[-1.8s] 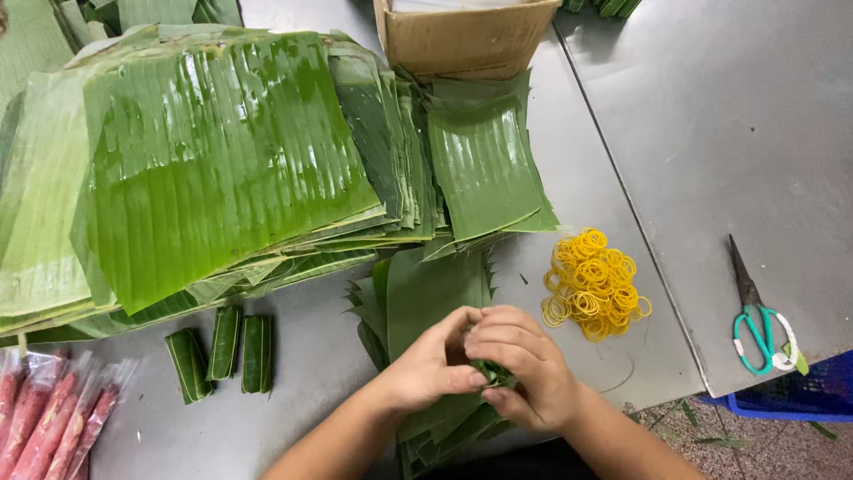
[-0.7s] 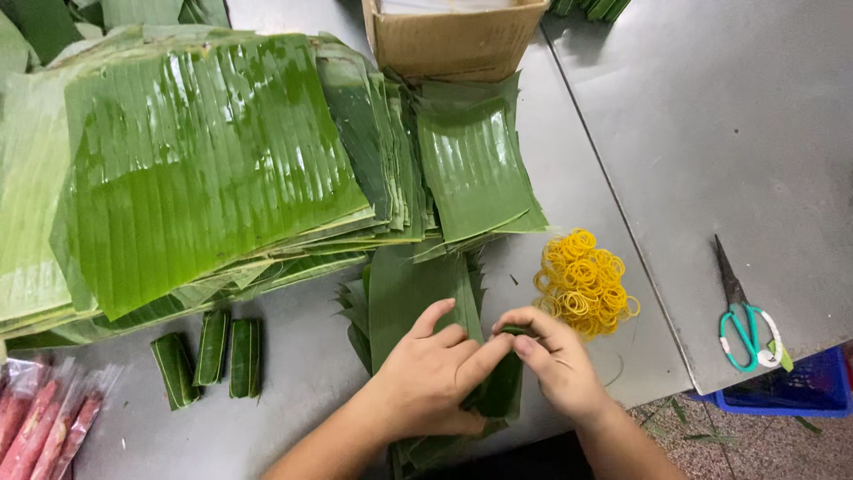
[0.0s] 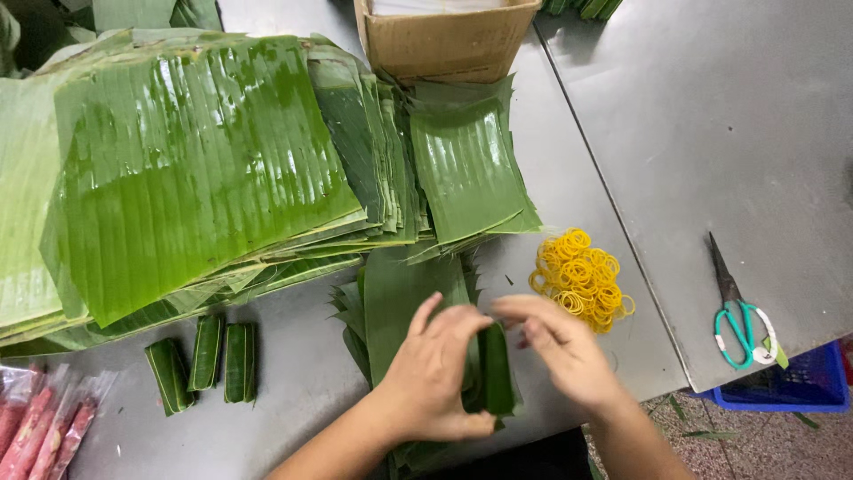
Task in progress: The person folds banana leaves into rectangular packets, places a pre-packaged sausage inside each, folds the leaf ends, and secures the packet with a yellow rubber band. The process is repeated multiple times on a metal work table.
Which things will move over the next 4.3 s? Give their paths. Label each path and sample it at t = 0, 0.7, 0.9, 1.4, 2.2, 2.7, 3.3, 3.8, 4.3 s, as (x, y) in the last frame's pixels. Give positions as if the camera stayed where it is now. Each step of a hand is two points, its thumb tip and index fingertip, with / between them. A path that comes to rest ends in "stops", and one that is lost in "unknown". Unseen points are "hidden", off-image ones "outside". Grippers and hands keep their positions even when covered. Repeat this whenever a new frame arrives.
folded banana leaf packet: (494, 369) (474, 387) (491, 372) (456, 339) (445, 318) (454, 355) (449, 338) (460, 394) (467, 396)
yellow rubber band: hidden (608, 274) (521, 325) (482, 328) (465, 327) (484, 322) (452, 333) (474, 358) (466, 393)
left hand: (495, 413)/(483, 317) (478, 440)/(461, 331) (486, 432)/(479, 315) (453, 397)/(457, 294) (426, 355)/(452, 291) (446, 410)/(469, 310) (454, 376)/(451, 285) (465, 413)/(433, 379) (472, 455)/(463, 326)
right hand: (525, 321)/(499, 308) (609, 282)/(611, 271) (536, 335)/(532, 318) (493, 337)/(488, 326) (474, 345)/(476, 336) (505, 312)/(493, 321) (457, 395)/(468, 384) (489, 367)/(458, 319) (497, 411)/(458, 360)

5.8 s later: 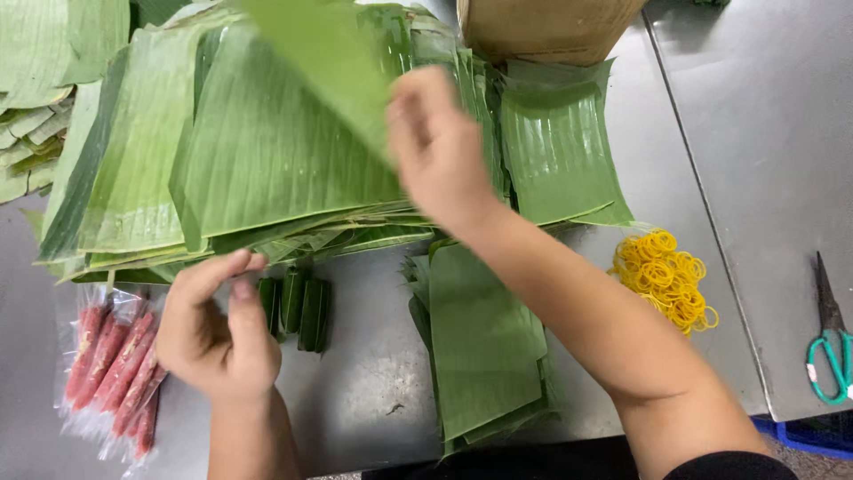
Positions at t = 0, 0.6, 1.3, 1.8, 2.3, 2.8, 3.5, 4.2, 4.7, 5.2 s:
glossy bright green banana leaf: (327, 60) (522, 198) (540, 233) (723, 199) (533, 239) (351, 212) (399, 245) (502, 371) (501, 386) (511, 403)
left hand: (248, 275)/(246, 256) (436, 213)/(455, 187) (473, 283)/(487, 263) (404, 269)/(422, 271) (502, 309)/(509, 275) (401, 253)/(418, 229) (433, 281)/(448, 272) (468, 311)/(526, 317) (503, 360)/(520, 353) (503, 407)/(505, 393)
right hand: (395, 106)/(396, 95) (627, 256)/(603, 229) (611, 290)/(604, 264) (677, 276)/(682, 250) (604, 308)/(592, 286) (659, 267)/(646, 246) (812, 349)/(749, 389) (530, 436)/(491, 394) (526, 388)/(528, 358) (522, 387)/(533, 364)

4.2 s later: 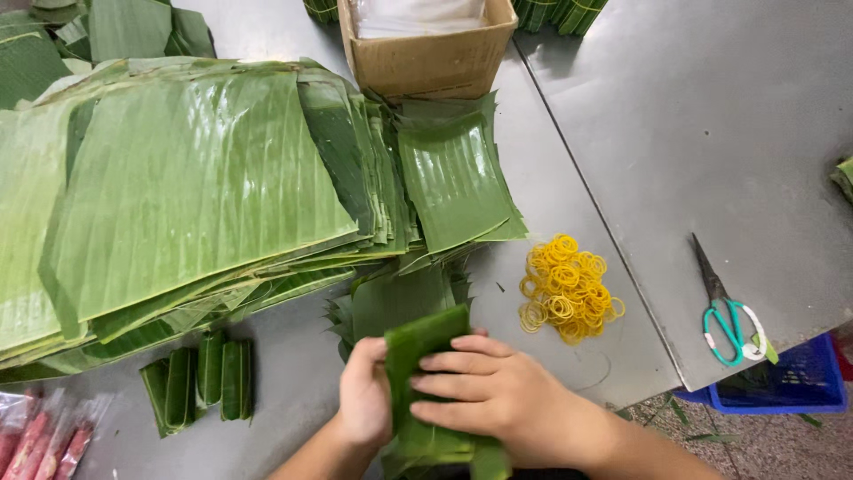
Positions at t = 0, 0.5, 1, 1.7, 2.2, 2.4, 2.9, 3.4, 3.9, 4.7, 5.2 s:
glossy bright green banana leaf: (433, 387) (436, 402) (449, 417) (416, 325) (414, 340) (420, 342) (413, 344) (408, 334) (412, 332) (410, 310) (409, 302)
plastic-wrapped pink sausage: hidden hidden hidden hidden (37, 443) (164, 432) (423, 376) (418, 365) (420, 343) hidden hidden
left hand: (399, 333)/(457, 328) (442, 375)/(460, 365) (444, 422)/(447, 408) (242, 394)/(228, 389) (76, 452)/(54, 462) (179, 432)/(161, 421) (377, 375)/(388, 383) (413, 389)/(402, 373) (409, 389)/(410, 366) (411, 350)/(405, 331) (399, 335)/(398, 319)
right hand: (469, 446)/(423, 412) (455, 400)/(453, 369) (454, 399)/(463, 374) (425, 381)/(398, 364) (421, 408)/(402, 369) (417, 403)/(402, 364) (455, 368)/(459, 377) (437, 380)/(445, 365) (443, 386)/(434, 351) (436, 356)/(425, 334) (434, 339)/(418, 316)

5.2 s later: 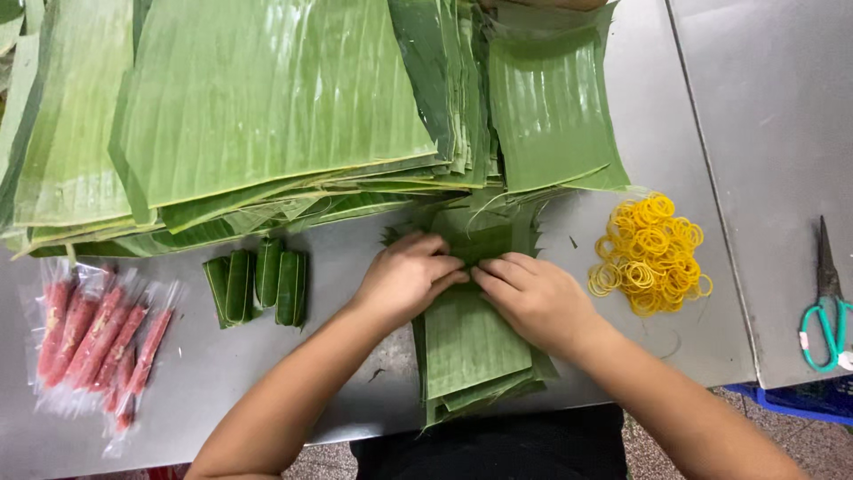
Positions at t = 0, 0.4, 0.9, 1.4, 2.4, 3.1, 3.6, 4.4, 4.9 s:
glossy bright green banana leaf: (473, 251) (473, 285) (473, 307) hidden hidden hidden hidden hidden hidden
matte green banana leaf wrapper: (473, 313) (483, 293) (480, 267) (481, 276) (487, 275) (489, 278) (499, 294) (531, 345) (527, 345)
left hand: (457, 282)/(457, 266) (463, 390)/(464, 359) (467, 308)/(472, 288) (468, 330)/(467, 311) (475, 300)/(477, 274) (497, 294)/(495, 249) (503, 333)/(494, 240) (497, 339)/(524, 325) (506, 398)/(511, 290)
right hand: (495, 294)/(482, 267) (488, 308)/(478, 277) (492, 323)/(487, 298) (486, 330)/(485, 304) (500, 299)/(498, 265) (501, 296)/(511, 240) (508, 368)/(496, 298) (523, 350)/(513, 324) (544, 329)/(532, 295)

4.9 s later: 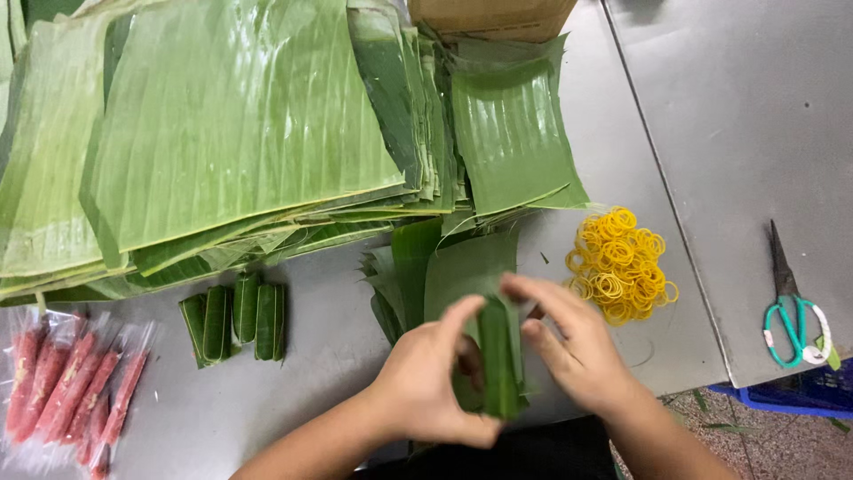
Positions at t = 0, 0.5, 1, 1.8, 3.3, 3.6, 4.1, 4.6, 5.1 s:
matte green banana leaf wrapper: (497, 357) (519, 374) (496, 375) (510, 369) (492, 370) (453, 413) (227, 320) (205, 320) (205, 320)
yellow rubber band: hidden hidden (633, 267) (534, 316) (495, 367) (450, 404) hidden hidden hidden
pale green banana leaf: (236, 123) (236, 123) (236, 123) (236, 123) (236, 123) (236, 123) (236, 123) (223, 119) outside
left hand: (486, 413)/(484, 306) (502, 426)/(515, 328) (495, 426)/(484, 314) (496, 431)/(508, 300) (495, 419)/(482, 296) (429, 464)/(473, 359) (256, 372)/(235, 305) (254, 353)/(256, 318) (323, 276)/(355, 240)
right hand: (516, 341)/(504, 309) (537, 329)/(519, 324) (632, 271)/(644, 262) (548, 317)/(539, 318) (512, 408)/(472, 323) (486, 385)/(457, 374) (380, 237)/(373, 210) (282, 200)/(267, 166) (563, 62)/(551, 51)

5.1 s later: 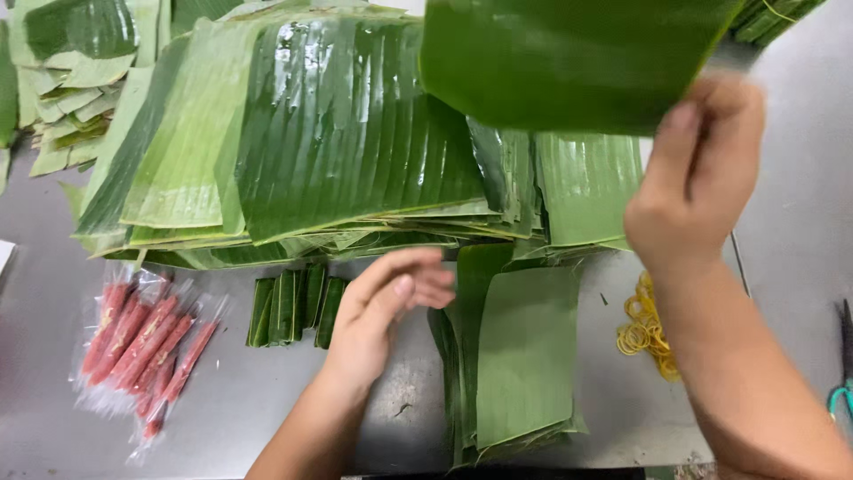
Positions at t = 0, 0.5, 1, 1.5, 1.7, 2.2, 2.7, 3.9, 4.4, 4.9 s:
pale green banana leaf: (573, 47) (472, 199) (527, 235) (616, 131) (599, 162) (560, 238) (475, 251) (312, 294) (299, 303) (278, 303)
dark green wet banana leaf: (353, 133) (353, 133) (353, 133) (353, 133) (353, 133) (353, 133) (353, 133) (353, 133) (353, 133) (331, 96)
torn banana leaf strip: hidden hidden hidden (619, 150) (572, 182) (586, 177) (586, 177) (586, 177) hidden hidden
torn banana leaf strip: hidden hidden hidden hidden hidden hidden hidden (613, 121) (598, 155) (598, 155)
left hand: (407, 279)/(436, 250) (432, 253)/(433, 229) (470, 274)/(480, 265) (541, 149)/(522, 74) (546, 173)/(574, 81) (546, 292)/(559, 286) (520, 315)/(505, 258) (365, 343)/(364, 307) (355, 345)/(350, 307) (354, 342)/(353, 305)
right hand: (675, 116)/(663, 104) (567, 283)/(569, 268) (600, 314)/(571, 295) outside outside (598, 332)/(584, 305) (558, 350)/(544, 349) (677, 215)/(669, 180) (494, 211)/(493, 182) (389, 132)/(379, 114)

